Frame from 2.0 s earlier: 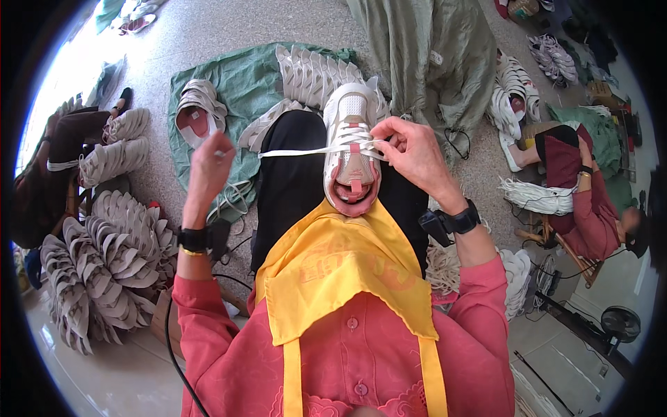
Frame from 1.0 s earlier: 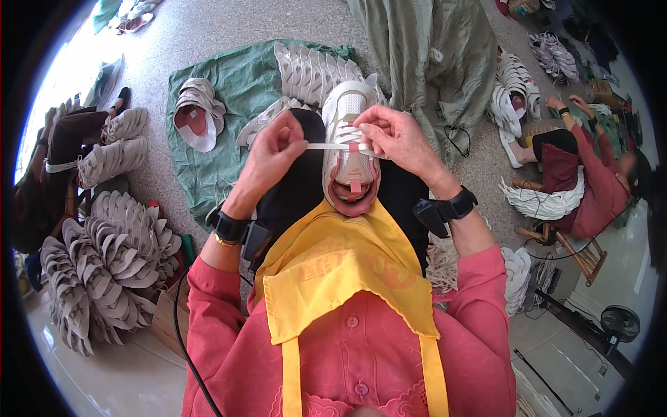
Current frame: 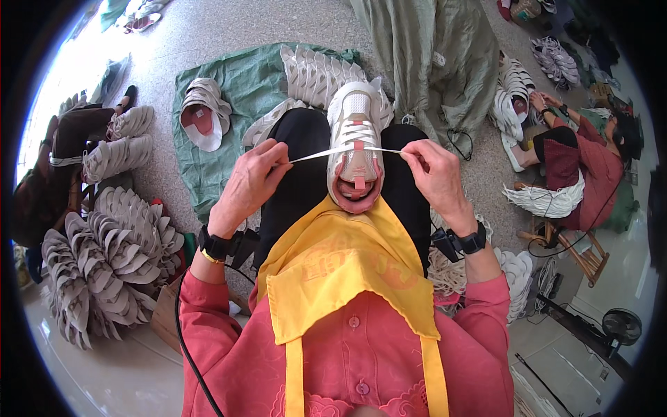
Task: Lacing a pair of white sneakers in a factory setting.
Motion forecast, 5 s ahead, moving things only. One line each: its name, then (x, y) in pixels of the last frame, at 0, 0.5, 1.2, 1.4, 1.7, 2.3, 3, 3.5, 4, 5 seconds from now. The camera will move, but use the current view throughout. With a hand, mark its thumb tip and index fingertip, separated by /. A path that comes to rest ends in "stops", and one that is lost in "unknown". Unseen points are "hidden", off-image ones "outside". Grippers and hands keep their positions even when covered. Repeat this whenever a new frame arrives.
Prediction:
left hand: (287, 166)/(277, 163) (235, 167)/(227, 166) (163, 151)/(163, 157) (159, 152)/(160, 157) (165, 150)/(165, 154) (174, 69)/(179, 70) (326, 147)/(318, 147) (320, 149)/(318, 151) (323, 149)/(323, 151) (329, 149)/(323, 149)
right hand: (407, 154)/(411, 151) (475, 167)/(476, 164) (506, 183)/(505, 180) (507, 181)/(505, 177) (502, 186)/(501, 183) (487, 139)/(483, 144) (389, 138)/(386, 138) (388, 149)/(390, 145) (386, 147)/(392, 145) (382, 151)/(385, 149)

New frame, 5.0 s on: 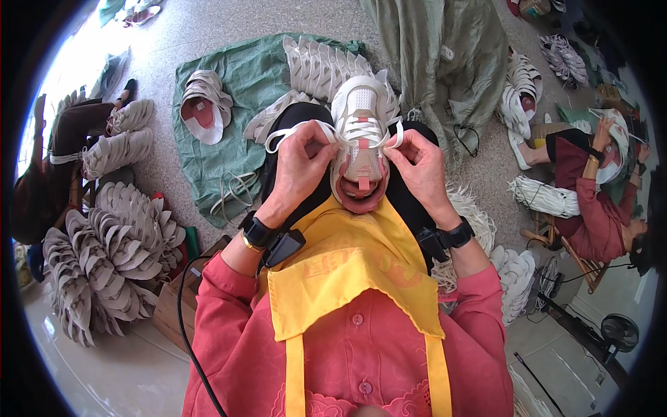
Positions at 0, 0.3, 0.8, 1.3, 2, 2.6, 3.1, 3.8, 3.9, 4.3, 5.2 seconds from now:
left hand: (332, 145)/(326, 145) (333, 151)/(323, 150) (334, 148)/(326, 149) (345, 155)/(331, 144) (339, 159)/(341, 145) (343, 150)/(336, 139) (344, 156)/(340, 143) (338, 151)/(336, 142) (340, 153)/(339, 140) (369, 160)/(363, 151) (221, 135)/(221, 139)
right hand: (387, 149)/(390, 147) (386, 149)/(390, 146) (385, 149)/(391, 146) (384, 167)/(392, 149) (389, 162)/(386, 150) (392, 150)/(391, 145) (361, 162)/(366, 161) (368, 152)/(371, 152) (392, 160)/(396, 164) (373, 127)/(376, 137) (466, 176)/(464, 181)

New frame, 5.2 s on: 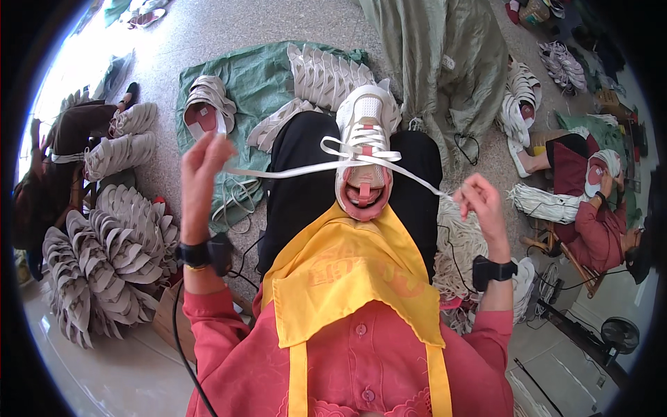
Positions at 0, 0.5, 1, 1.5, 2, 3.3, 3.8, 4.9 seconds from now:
left hand: (226, 141)/(226, 145) (328, 148)/(324, 140) (338, 138)/(330, 150) (341, 155)/(335, 151) (341, 151)/(334, 147) (330, 148)/(317, 142) (330, 171)/(321, 168) (365, 133)/(353, 131)
right hand: (466, 184)/(465, 189) (402, 169)/(403, 163) (410, 176)/(414, 183) (405, 158)/(410, 156) (395, 157)/(403, 157) (399, 168)/(410, 165) (404, 179)/(410, 169) (378, 156)/(378, 150)

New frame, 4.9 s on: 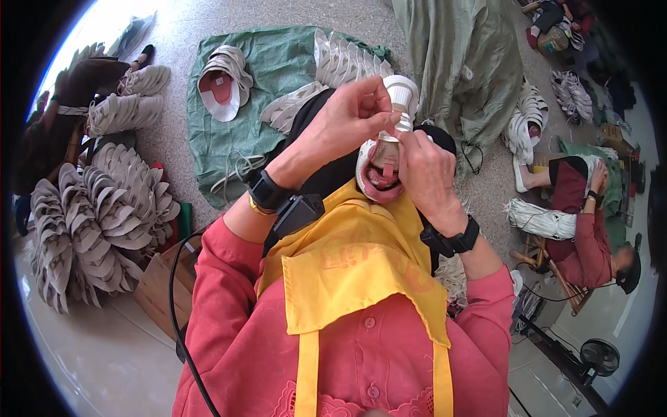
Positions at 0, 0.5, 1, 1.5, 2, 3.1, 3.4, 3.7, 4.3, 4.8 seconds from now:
left hand: (401, 116)/(389, 113) (356, 145)/(347, 140) (343, 157)/(333, 148) (327, 132)/(322, 126) (305, 149)/(298, 146) (327, 113)/(315, 120) (361, 108)/(358, 117) (362, 138)/(351, 140) (354, 147)/(350, 146) (353, 143)/(351, 142)
right hand: (401, 144)/(402, 138) (414, 186)/(422, 184) (473, 204)/(476, 202) (477, 192)/(479, 191) (485, 192)/(486, 189) (463, 178)/(463, 185) (463, 156)/(455, 160) (425, 158)/(423, 157) (414, 155)/(416, 156) (413, 159)/(415, 157)

